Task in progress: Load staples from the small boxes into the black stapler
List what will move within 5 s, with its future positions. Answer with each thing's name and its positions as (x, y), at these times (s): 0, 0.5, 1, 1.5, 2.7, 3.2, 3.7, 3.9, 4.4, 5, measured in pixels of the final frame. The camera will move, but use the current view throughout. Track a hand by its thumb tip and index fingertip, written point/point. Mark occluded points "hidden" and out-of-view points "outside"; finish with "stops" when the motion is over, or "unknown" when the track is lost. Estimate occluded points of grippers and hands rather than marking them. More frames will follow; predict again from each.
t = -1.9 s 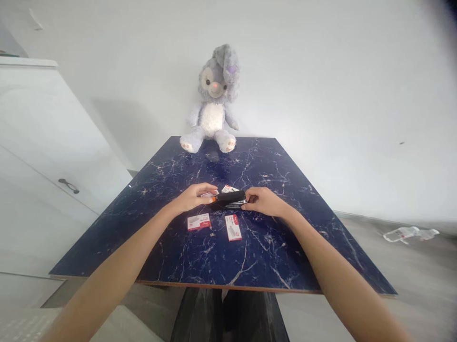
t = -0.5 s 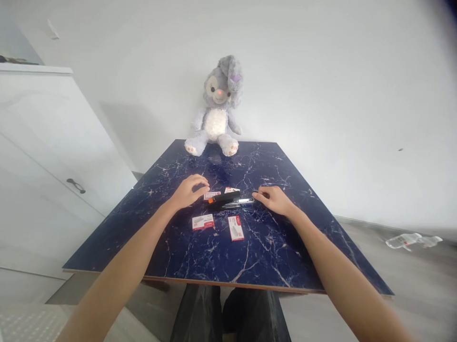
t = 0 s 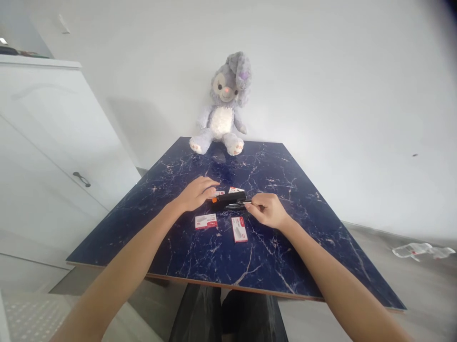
red and white staple box: (206, 221) (206, 221) (206, 221) (208, 229) (234, 197) (237, 195) (233, 200) (231, 200) (222, 192) (223, 185)
left hand: (213, 187)/(220, 185) (212, 199)/(210, 193) (212, 195)/(212, 190) (209, 196)/(215, 197) (226, 203)/(230, 199) (227, 206)/(236, 192) (223, 195)/(230, 194) (220, 193)/(226, 192) (215, 187)/(219, 185) (222, 189)/(221, 174)
right hand: (247, 204)/(263, 212) (247, 200)/(265, 208) (245, 201)/(258, 212) (217, 243)/(214, 236) (231, 214)/(238, 189) (232, 211)/(241, 186) (238, 208)/(235, 192) (237, 211)/(236, 191) (241, 204)/(240, 190) (239, 202)/(239, 189)

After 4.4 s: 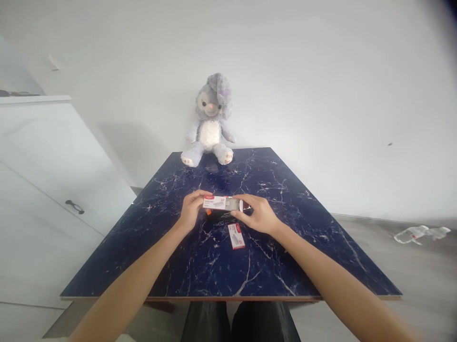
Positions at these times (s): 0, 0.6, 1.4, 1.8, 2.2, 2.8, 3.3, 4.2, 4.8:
red and white staple box: (216, 202) (216, 195) (218, 198) (220, 200) (219, 199) (216, 195) (221, 200) (220, 207) (219, 216)
silver strip of staples: hidden hidden hidden (237, 200) (238, 197) hidden hidden (232, 201) (252, 187)
left hand: (208, 199)/(212, 196) (213, 200)/(212, 185) (217, 201)/(216, 191) (219, 203)/(217, 192) (219, 200)/(216, 193) (215, 197)/(212, 190) (222, 205)/(220, 195) (224, 210)/(226, 199) (218, 213)/(222, 213)
right hand: (234, 212)/(231, 199) (232, 211)/(231, 198) (241, 201)/(235, 195) (240, 201)/(237, 200) (246, 195)/(246, 196) (249, 191)/(245, 191) (243, 194)/(242, 190) (235, 207)/(231, 206) (251, 188)/(250, 185)

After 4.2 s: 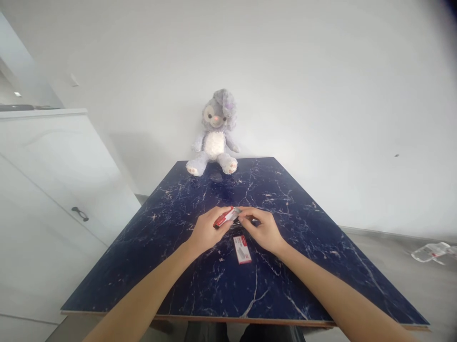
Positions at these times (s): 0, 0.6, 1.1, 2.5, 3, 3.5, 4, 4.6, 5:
black stapler with orange button: (236, 222) (236, 222) (236, 222) (228, 223) (226, 223) (225, 223) (224, 226) (227, 226) (229, 223)
red and white staple box: (226, 218) (224, 227) (220, 245) (216, 246) stops
silver strip of staples: (239, 212) (258, 198) (252, 205) (248, 219) (248, 216) (249, 219) (247, 216) hidden hidden
left hand: (230, 222)/(232, 209) (224, 224)/(227, 225) (224, 226)/(219, 235) (223, 226)/(228, 216) stops
right hand: (242, 218)/(238, 217) (257, 199)/(255, 196) (249, 206)/(251, 205) (248, 220)/(247, 219) stops

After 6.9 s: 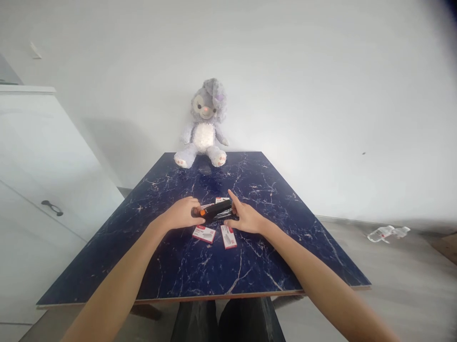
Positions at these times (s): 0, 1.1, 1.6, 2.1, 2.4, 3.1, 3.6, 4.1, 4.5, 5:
red and white staple box: (204, 234) (204, 234) (204, 234) (204, 234) (204, 234) (204, 234) (204, 234) (207, 221) hidden hidden
red and white staple box: hidden (210, 206) (210, 206) (210, 206) (210, 206) (211, 215) stops
left hand: (204, 220)/(197, 216) (204, 219)/(196, 217) (206, 220)/(197, 217) (216, 228)/(207, 223) (214, 215)/(217, 209) (210, 224)/(216, 214) (212, 218)/(210, 213) (209, 229)/(213, 215) (209, 230)/(216, 200) (212, 229)/(220, 201)
right hand: (226, 222)/(229, 189) (224, 222)/(230, 188) (223, 223)/(230, 189) (231, 208)/(238, 180) (231, 210)/(235, 183) (226, 232)/(227, 190) (229, 233)/(224, 192) stops

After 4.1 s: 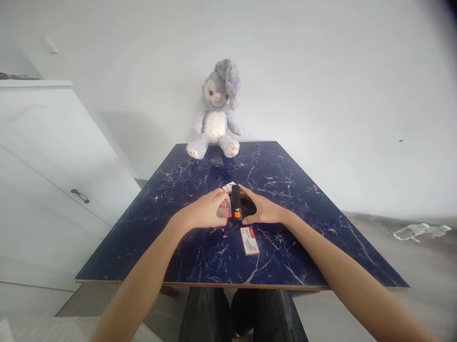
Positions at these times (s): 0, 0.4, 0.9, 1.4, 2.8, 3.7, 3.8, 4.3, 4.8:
red and white staple box: (249, 240) (249, 240) (249, 240) (249, 240) (252, 245) (226, 197) (226, 202) (228, 208) (228, 208)
red and white staple box: (228, 207) (227, 206) (227, 207) (229, 208) (229, 220) stops
left hand: (225, 219)/(229, 206) (225, 220)/(232, 191) (228, 220)/(235, 192) (233, 223)/(238, 188) (256, 258)/(256, 240) (236, 206)/(235, 189) (236, 212)/(234, 194) (218, 184)/(222, 190) (213, 184)/(219, 180)
right hand: (246, 223)/(239, 183) (246, 223)/(239, 184) (246, 223)/(239, 184) (243, 218)/(239, 183) (251, 193)/(241, 183) (246, 198)/(238, 195) (246, 198)/(238, 195) (246, 195)/(238, 196) (245, 201)/(238, 198)

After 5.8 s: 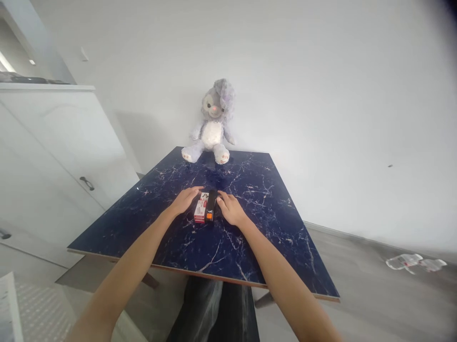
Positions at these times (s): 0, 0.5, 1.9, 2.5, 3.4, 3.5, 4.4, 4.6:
black stapler with orange button: (211, 206) (211, 207) (210, 208) (239, 198) (267, 187) (268, 186) (269, 194) (269, 196)
red and white staple box: (201, 210) (200, 211) (200, 213) (231, 200) (260, 190) (260, 191) stops
small white printed box: (204, 197) (203, 199) (201, 200) (230, 190) (258, 182) (260, 183) stops
left hand: (197, 190)/(203, 189) (195, 212)/(197, 191) (201, 229)/(198, 197) (233, 210)/(229, 189) (260, 202)/(259, 179) (260, 204)/(259, 180) (249, 191)/(245, 176) (215, 182)/(213, 172)
right hand: (218, 199)/(216, 193) (221, 210)/(217, 196) (216, 217)/(212, 203) (243, 189)/(241, 189) (266, 187)/(268, 182) (266, 187)/(269, 181) (269, 184)/(279, 174) (242, 188)/(243, 179)

